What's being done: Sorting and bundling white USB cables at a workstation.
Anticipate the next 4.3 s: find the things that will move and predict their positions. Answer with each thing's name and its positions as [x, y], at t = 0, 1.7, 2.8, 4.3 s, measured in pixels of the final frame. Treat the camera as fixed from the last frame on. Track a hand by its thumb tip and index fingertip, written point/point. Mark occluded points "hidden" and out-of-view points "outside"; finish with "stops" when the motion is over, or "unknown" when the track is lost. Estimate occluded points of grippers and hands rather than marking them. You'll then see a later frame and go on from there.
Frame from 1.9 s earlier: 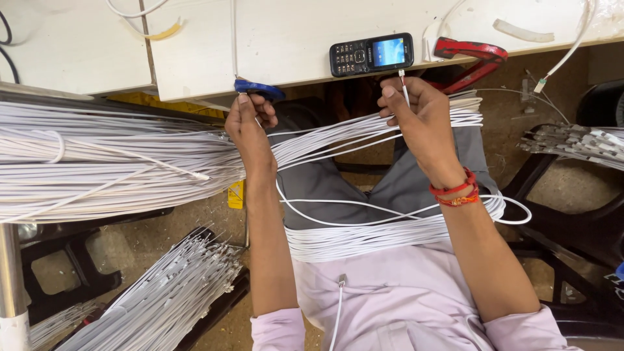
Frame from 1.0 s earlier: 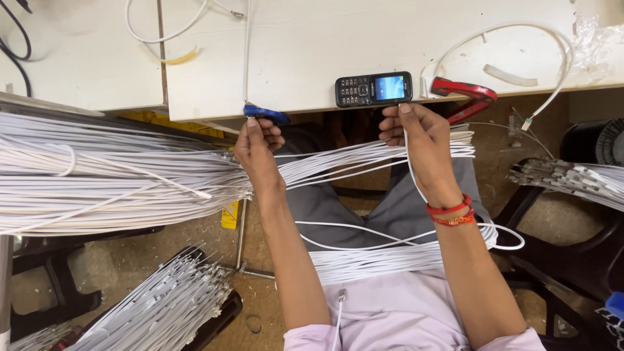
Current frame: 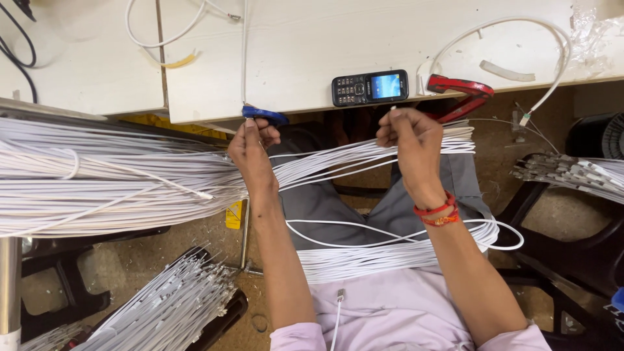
white USB cable: [408, 237] [380, 147] hidden hidden
left hand: [249, 121]/[268, 123] [229, 249]/[240, 242] [353, 241]/[359, 239] [234, 302]/[249, 302]

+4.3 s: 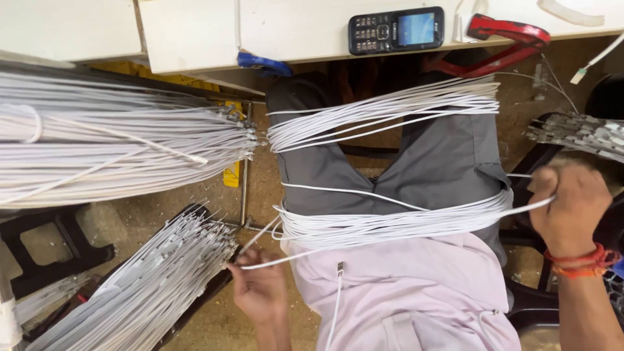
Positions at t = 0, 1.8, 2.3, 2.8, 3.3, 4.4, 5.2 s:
white USB cable: [409, 234] [426, 232] [417, 234] [413, 237] [421, 235] [410, 235] [401, 236]
left hand: [228, 264]/[244, 265] [214, 252]/[219, 246] [140, 265]/[155, 252] [264, 154]/[289, 144] [269, 115]/[289, 117] [255, 87]/[251, 75] [247, 68]/[264, 90]

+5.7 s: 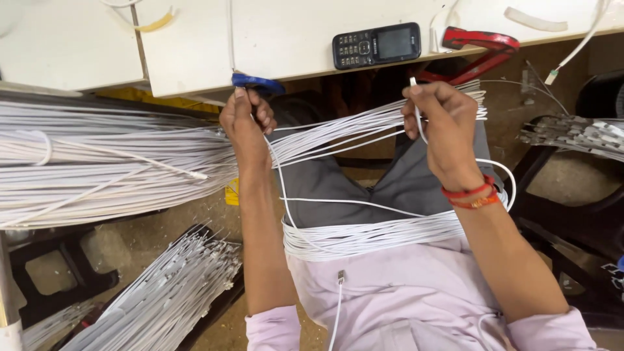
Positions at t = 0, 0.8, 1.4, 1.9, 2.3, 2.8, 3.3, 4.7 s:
left hand: [239, 87]/[255, 104] [238, 88]/[256, 107] [237, 89]/[256, 107] [238, 89]/[256, 108] [238, 88]/[255, 107] [239, 86]/[257, 106] [241, 87]/[260, 104] [238, 101]/[261, 98]
right hand: [416, 90]/[408, 97] [409, 65]/[402, 79] [407, 66]/[399, 77] [406, 63]/[398, 74] [402, 70]/[398, 75] [401, 70]/[393, 76] [409, 62]/[396, 74] [421, 66]/[400, 75]

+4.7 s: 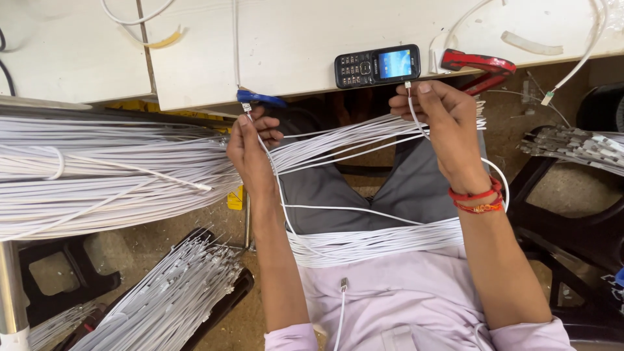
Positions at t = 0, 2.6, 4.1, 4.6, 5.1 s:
white USB cable: [409, 248] [396, 106] hidden hidden hidden
white USB cable: hidden hidden [418, 217] [424, 218] [414, 233]
left hand: [241, 115]/[264, 111] [216, 238]/[228, 229] [235, 267]/[242, 266] [171, 289]/[180, 282] [223, 192]/[224, 176]
right hand: [421, 83]/[401, 90] [574, 117]/[569, 120] [556, 180]/[561, 171] unknown

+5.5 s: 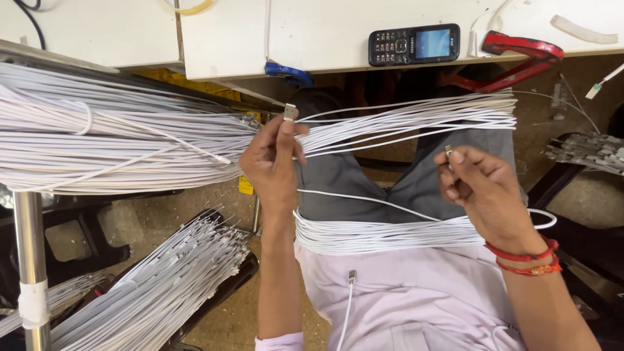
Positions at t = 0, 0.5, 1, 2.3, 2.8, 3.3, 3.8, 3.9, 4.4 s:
white USB cable: [429, 236] [426, 235] [425, 233] [427, 223] [428, 223] [428, 224] [438, 221] [442, 215] [442, 215]
left hand: [285, 122]/[288, 109] [285, 105]/[283, 95] [273, 87]/[290, 92] [270, 77]/[289, 80] [271, 79]/[290, 83] [271, 79]/[290, 84] [283, 103]/[282, 93] [294, 118]/[272, 105] [317, 149]/[284, 133]
right hand: [461, 155]/[443, 163] [442, 151]/[427, 158] [436, 150]/[422, 158] [446, 74]/[432, 85] [446, 70]/[431, 83] [444, 64]/[429, 78] [467, 91]/[463, 84] [476, 129]/[474, 114] [573, 265]/[544, 214]

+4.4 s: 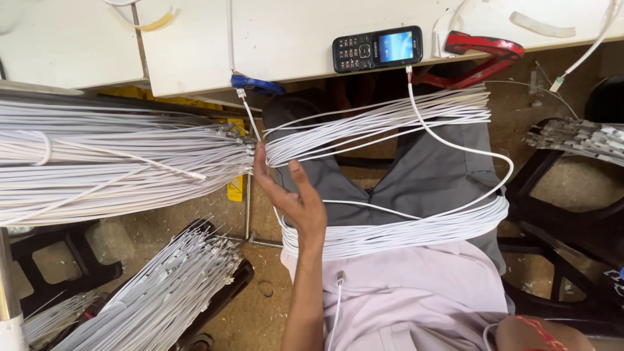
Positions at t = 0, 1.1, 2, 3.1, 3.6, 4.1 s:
white USB cable: [414, 221] [414, 221] [411, 230] [433, 223] [372, 122] [385, 113]
left hand: [293, 162]/[260, 147] [277, 155]/[250, 139] [240, 93]/[258, 96] [226, 149]/[244, 150] [75, 252]/[101, 229] [246, 220]/[256, 217]

